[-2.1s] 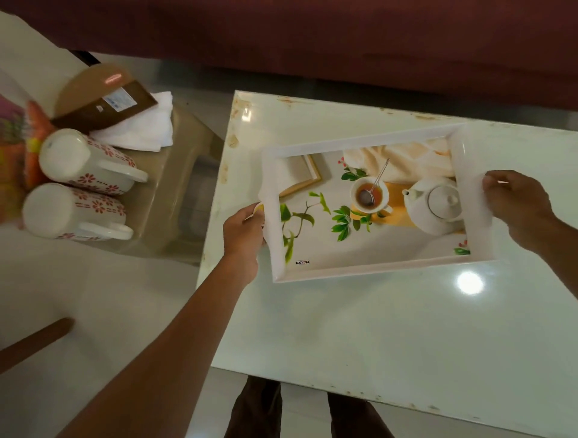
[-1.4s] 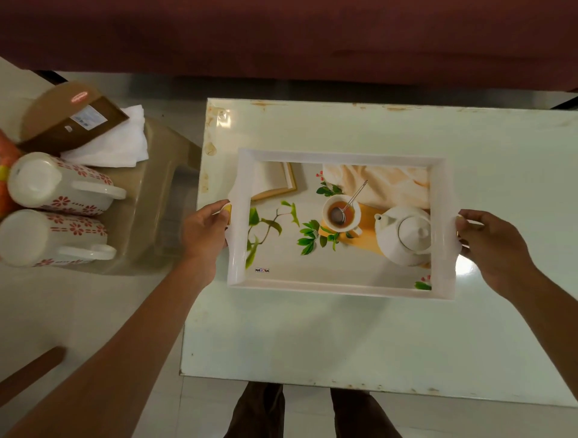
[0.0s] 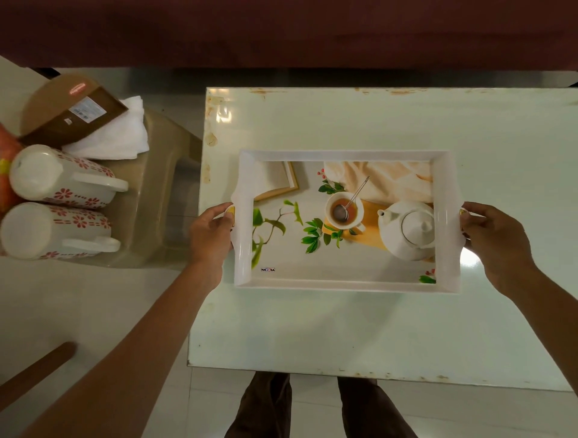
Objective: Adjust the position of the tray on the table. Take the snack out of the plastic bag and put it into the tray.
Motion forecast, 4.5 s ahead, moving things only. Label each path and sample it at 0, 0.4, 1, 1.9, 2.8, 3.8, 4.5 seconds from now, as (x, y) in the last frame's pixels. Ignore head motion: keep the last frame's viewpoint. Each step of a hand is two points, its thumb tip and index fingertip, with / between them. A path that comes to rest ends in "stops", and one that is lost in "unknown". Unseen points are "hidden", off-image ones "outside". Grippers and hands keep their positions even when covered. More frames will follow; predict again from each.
clear zip bag with blue seal: (7, 167) (7, 167) (7, 167) outside (267, 233) (388, 229) (342, 233)
left hand: (228, 211)/(229, 203) (231, 223)/(213, 197) (20, 266)/outside outside (281, 256)/(286, 250) (372, 197)/(384, 202) (220, 208)/(252, 208)
right hand: (462, 214)/(460, 203) (403, 237)/(426, 202) (237, 236)/(256, 169) (10, 208)/(28, 136) (267, 249)/(271, 232) (356, 246)/(377, 236) (456, 227)/(472, 242)

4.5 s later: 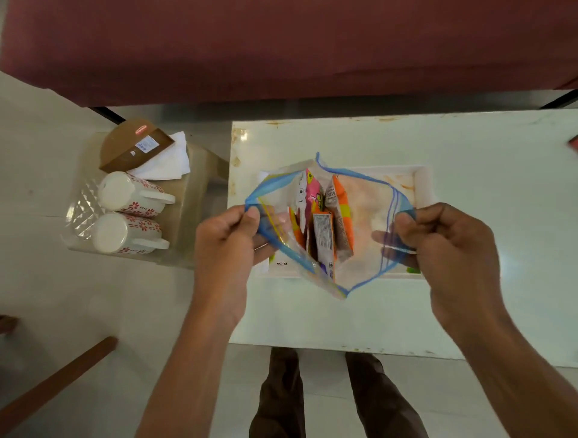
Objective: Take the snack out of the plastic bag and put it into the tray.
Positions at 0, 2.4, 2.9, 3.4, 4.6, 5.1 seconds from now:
clear zip bag with blue seal: (330, 226) hidden (316, 248) (306, 259) (272, 274) (237, 253)
orange Kurkure snack packet: hidden hidden (442, 176) (426, 175) (384, 185) (384, 185)
orange Kurkure snack packet: hidden hidden (315, 258) (311, 266) (282, 280) (387, 214)
orange Kurkure snack packet: (296, 228) hidden (292, 263) (287, 273) hidden hidden
orange Kurkure snack packet: (340, 215) hidden (335, 240) (328, 245) (288, 284) (249, 245)
pink snack packet: (309, 199) hidden (302, 224) (294, 235) (264, 223) (258, 226)

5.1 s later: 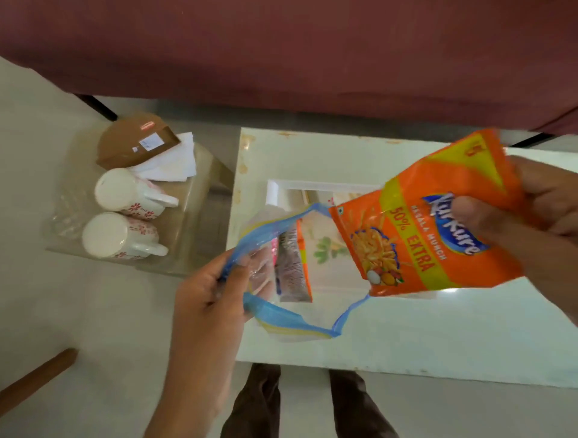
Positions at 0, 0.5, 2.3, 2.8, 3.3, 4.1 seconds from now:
clear zip bag with blue seal: (294, 271) (302, 268) (309, 297) (270, 291) (294, 282) (356, 289)
orange Kurkure snack packet: (408, 238) (514, 178) (421, 208) stops
orange Kurkure snack packet: hidden (286, 282) (273, 301) (278, 292) (494, 234) (439, 270)
orange Kurkure snack packet: (294, 262) (303, 259) (311, 249) (301, 262) (290, 275) (323, 279)
pink snack packet: (298, 241) (290, 242) (299, 252) (258, 255) (282, 260) (341, 266)
left hand: (253, 256)/(271, 245) (231, 265)/(251, 251) (237, 268)/(260, 265) (206, 264)/(232, 258) (225, 264)/(244, 259) (289, 269)/(315, 265)

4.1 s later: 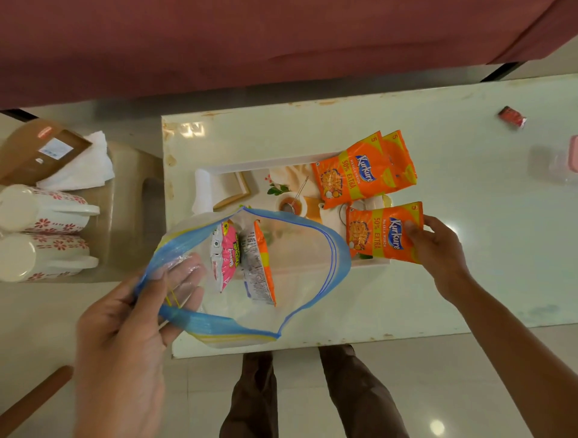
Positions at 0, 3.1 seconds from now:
clear zip bag with blue seal: (246, 275) (216, 272)
orange Kurkure snack packet: (385, 232) (402, 229)
orange Kurkure snack packet: (258, 264) (351, 233)
left hand: (157, 268)/(186, 259) (114, 262)/(150, 249)
right hand: (407, 217)/(409, 217) (384, 243)/(409, 237)

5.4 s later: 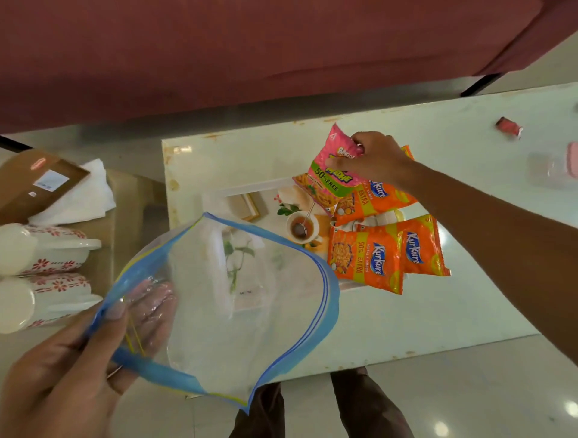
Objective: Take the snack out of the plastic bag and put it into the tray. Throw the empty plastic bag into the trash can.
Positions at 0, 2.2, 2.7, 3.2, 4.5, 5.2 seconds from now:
clear zip bag with blue seal: hidden hidden (365, 342) (384, 332) outside outside

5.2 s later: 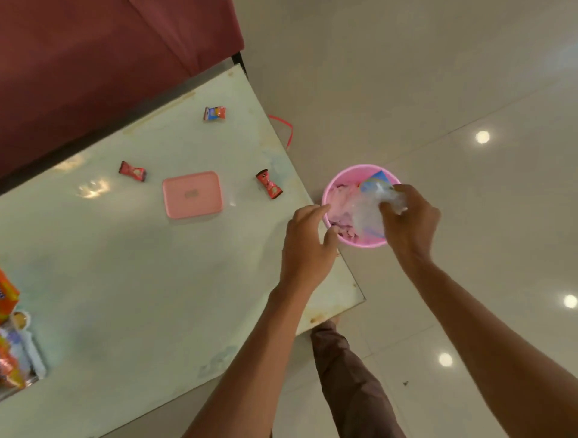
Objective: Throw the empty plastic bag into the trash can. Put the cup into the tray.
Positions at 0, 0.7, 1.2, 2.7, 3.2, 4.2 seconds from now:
clear zip bag with blue seal: (370, 206) (349, 209) hidden hidden hidden hidden
left hand: (330, 230)/(327, 206) (273, 277)/(279, 260) (108, 390)/(102, 354) outside outside outside
right hand: (385, 205)/(388, 192) (365, 216)/(364, 200) (178, 288)/(168, 270) outside outside outside

